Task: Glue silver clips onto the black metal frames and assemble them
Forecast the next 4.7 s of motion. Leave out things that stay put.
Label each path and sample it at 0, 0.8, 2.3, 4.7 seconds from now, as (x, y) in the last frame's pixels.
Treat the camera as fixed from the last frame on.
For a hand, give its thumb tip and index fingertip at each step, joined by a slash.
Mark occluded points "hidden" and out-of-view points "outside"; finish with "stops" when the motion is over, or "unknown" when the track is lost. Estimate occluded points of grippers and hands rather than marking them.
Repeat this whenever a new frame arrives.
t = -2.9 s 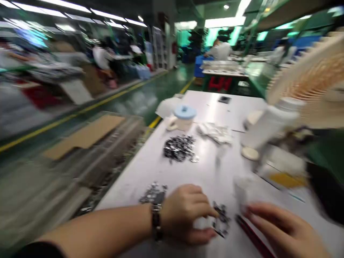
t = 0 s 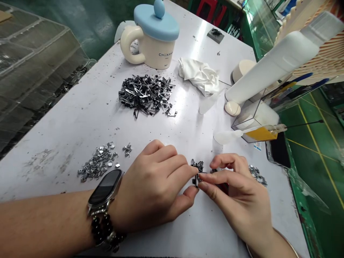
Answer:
black metal frame: (197, 180) (196, 182) (201, 194) (210, 200)
small silver clip: (198, 179) (198, 181) (203, 193) hidden
left hand: (194, 182)/(194, 176) (195, 184)/(193, 177) (203, 196)/(198, 185) (204, 204)/(203, 192)
right hand: (203, 181)/(202, 179) (201, 182)/(200, 180) (205, 192)/(206, 192) unknown

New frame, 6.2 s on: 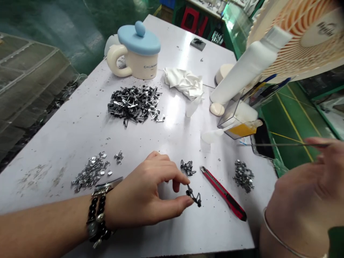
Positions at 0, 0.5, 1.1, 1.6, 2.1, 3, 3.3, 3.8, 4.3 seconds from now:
black metal frame: (194, 196) (195, 195) (194, 190) (194, 192) (193, 188) (191, 184) stops
small silver clip: hidden hidden hidden hidden (251, 167) (204, 178) (200, 180) (197, 182) (197, 182)
left hand: (188, 200)/(188, 191) (184, 193)/(192, 186) (184, 190)/(193, 181) (184, 190)/(193, 184) (184, 189)/(191, 181) (184, 186)/(187, 175) stops

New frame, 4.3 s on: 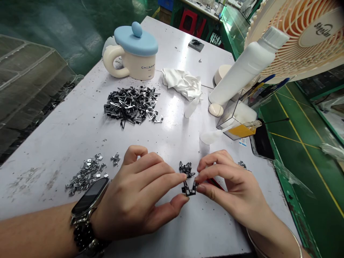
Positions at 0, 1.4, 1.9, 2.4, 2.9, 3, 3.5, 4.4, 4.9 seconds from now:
black metal frame: (189, 188) (193, 185) (194, 186) (188, 194) (188, 196) (187, 196) (187, 192) (187, 204) (190, 210)
left hand: (183, 190)/(186, 179) (181, 188)/(187, 173) (190, 192)/(193, 175) (192, 189)/(190, 192) (194, 192)/(190, 193) (194, 192)/(190, 193) (192, 190)/(184, 193) (190, 205)/(183, 202) (193, 207)/(189, 204)
right hand: (197, 188)/(197, 185) (196, 200)/(201, 177) (196, 195)/(201, 178) (191, 194)/(194, 186) (192, 195)/(192, 186) (191, 196)/(191, 186) (190, 202)/(193, 181) (272, 151)/(285, 137) (191, 213)/(194, 198)

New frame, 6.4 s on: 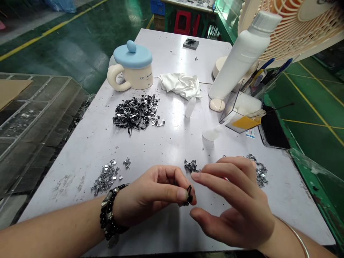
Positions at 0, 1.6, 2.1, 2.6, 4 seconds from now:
black metal frame: (188, 196) (185, 187) (185, 186) (185, 189) (187, 201)
thin metal rod tool: (278, 108) (236, 178) hidden hidden (280, 108)
left hand: (189, 197)/(187, 193) (186, 189)/(181, 189) (187, 187)/(182, 188) (189, 191)/(185, 190) (194, 221)/(191, 202)
right hand: (197, 202)/(198, 179) (264, 165)/(282, 151) unknown

